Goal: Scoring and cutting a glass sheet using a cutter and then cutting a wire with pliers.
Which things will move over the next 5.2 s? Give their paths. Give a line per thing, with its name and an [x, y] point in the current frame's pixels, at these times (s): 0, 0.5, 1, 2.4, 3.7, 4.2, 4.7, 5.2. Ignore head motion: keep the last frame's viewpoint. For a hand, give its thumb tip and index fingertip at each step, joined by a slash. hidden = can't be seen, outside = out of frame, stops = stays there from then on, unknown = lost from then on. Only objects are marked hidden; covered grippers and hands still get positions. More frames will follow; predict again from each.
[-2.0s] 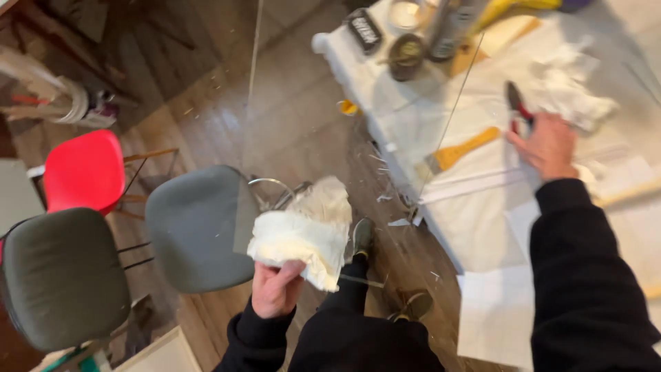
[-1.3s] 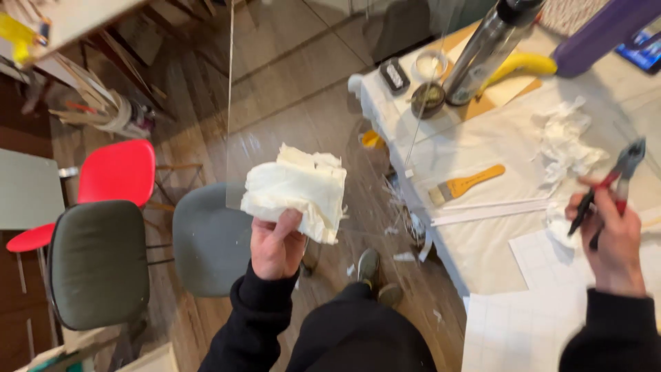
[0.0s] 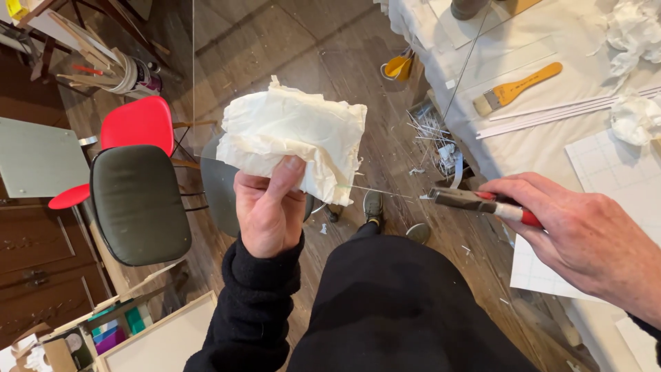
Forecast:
red-handled pliers: [483, 204] [478, 202] [476, 203] [475, 201] [472, 205] [466, 203] stops
right hand: [503, 223]/[490, 192] [495, 228]/[482, 188] [493, 224]/[483, 190] [501, 221]/[484, 189] [477, 224]/[488, 201] [468, 220]/[479, 197] stops

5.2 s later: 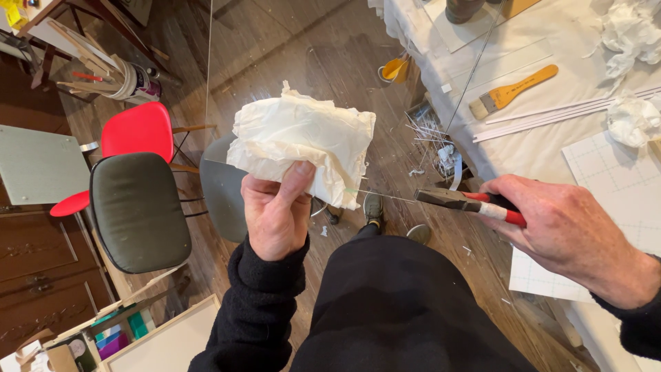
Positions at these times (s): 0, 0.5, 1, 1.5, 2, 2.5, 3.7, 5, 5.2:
clear glass sheet: [333, 67] [329, 68] [325, 67] [315, 69] [306, 69] [286, 62] [311, 87] stops
folded white paper towel: [304, 145] [300, 145] [297, 143] [289, 142] [280, 145] [266, 146] [288, 157] stops
red-handled pliers: [473, 205] [471, 202] [468, 199] [474, 195] [502, 169] [500, 160] [468, 208] [462, 206] [462, 207]
left hand: [302, 170]/[301, 147] [300, 169]/[298, 146] [297, 168]/[296, 146] [290, 169]/[288, 149] [281, 170]/[278, 151] [269, 173]/[262, 148] [290, 180]/[287, 155] [296, 180]/[293, 154] [295, 178]/[293, 152]
right hand: [474, 221]/[483, 193] [475, 221]/[479, 188] [480, 219]/[475, 186] [488, 211]/[485, 185] [516, 185]/[521, 173] [503, 175]/[512, 187] [477, 228]/[470, 198] [480, 226]/[470, 197] [482, 227]/[469, 198]

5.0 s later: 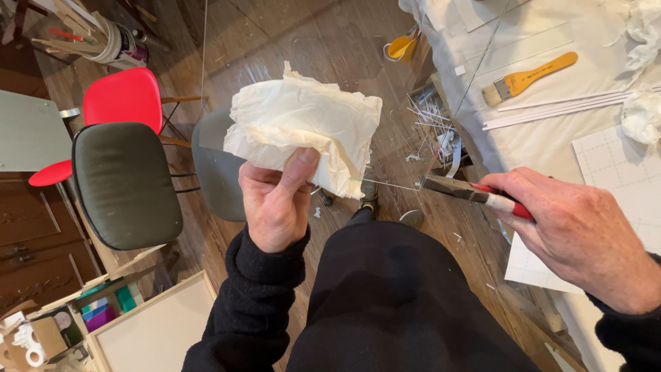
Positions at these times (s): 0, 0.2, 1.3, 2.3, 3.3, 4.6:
clear glass sheet: [333, 57] [332, 57] [341, 56] [347, 57] [342, 57] [348, 57]
right hand: [495, 217]/[487, 186] [498, 218]/[486, 187] [484, 221]/[485, 187] [490, 224]/[481, 189] [487, 224]/[485, 188] [481, 228]/[480, 192]

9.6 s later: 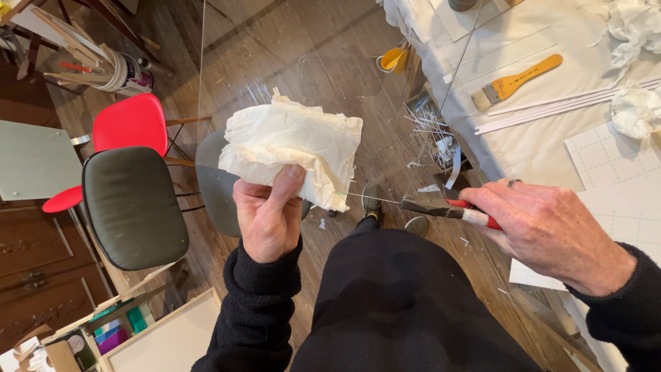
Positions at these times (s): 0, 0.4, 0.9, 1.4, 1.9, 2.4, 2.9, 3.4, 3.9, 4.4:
clear glass sheet: [323, 70] [323, 68] [325, 65] [323, 83] [299, 78] [281, 70] [336, 86] [314, 89] [294, 92] [289, 94]
folded white paper towel: [293, 149] [293, 148] [284, 158] [270, 213] [259, 204] [253, 198] [279, 201] [268, 211] [260, 219] [256, 220]
red-handled pliers: [453, 212] [453, 209] [469, 197] [568, 108] [489, 192] [486, 191] [562, 159] [537, 138] [506, 133] [498, 137]
left hand: [292, 172]/[291, 148] [292, 171]/[291, 148] [282, 182]/[276, 152] [270, 236]/[263, 210] [264, 233]/[252, 200] [254, 224]/[243, 193] [277, 228]/[268, 195] [269, 237]/[261, 211] [261, 248]/[245, 216] [259, 247]/[243, 215]
right hand: [467, 229]/[464, 195] [468, 225]/[462, 190] [493, 210]/[478, 180] [568, 131]/[577, 106] [501, 202]/[483, 205] [491, 188]/[468, 191] [559, 182]/[562, 149] [547, 162]/[551, 123] [522, 157]/[525, 116] [513, 162]/[518, 127]

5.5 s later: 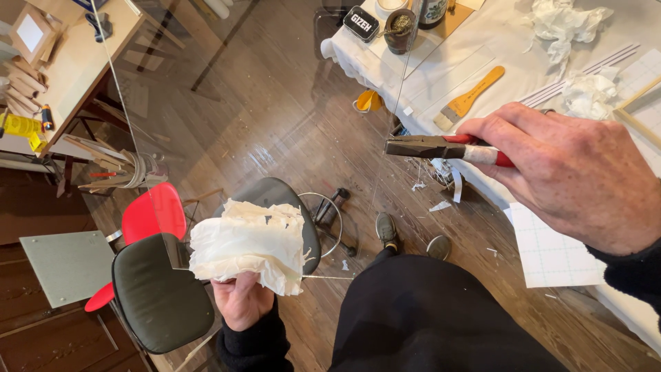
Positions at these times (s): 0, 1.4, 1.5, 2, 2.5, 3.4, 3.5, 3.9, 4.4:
clear glass sheet: [263, 124] [286, 120] [285, 119] [283, 117] [285, 123] [277, 152] [277, 151] [285, 147] [283, 143]
folded white paper towel: [248, 246] [259, 239] [258, 239] [257, 239] [259, 253] [268, 269] [269, 267] [268, 264] [266, 262]
red-handled pliers: [452, 150] [468, 162] [468, 160] [464, 153] [517, 81] [518, 57] [519, 54] [531, 58] [539, 62]
left hand: [251, 272]/[233, 242] [260, 265]/[247, 239] [260, 264]/[250, 237] [259, 265]/[249, 239] [260, 279]/[244, 249] [269, 297]/[252, 263] [269, 296]/[253, 263] [269, 291]/[254, 259] [267, 291]/[251, 258]
right hand: [475, 176]/[475, 138] [481, 182]/[484, 153] [481, 182]/[484, 153] [480, 177]/[486, 147] [525, 100]/[524, 64] [522, 78]/[521, 32] [526, 76]/[522, 30] [535, 77]/[536, 32] [544, 82]/[546, 42]

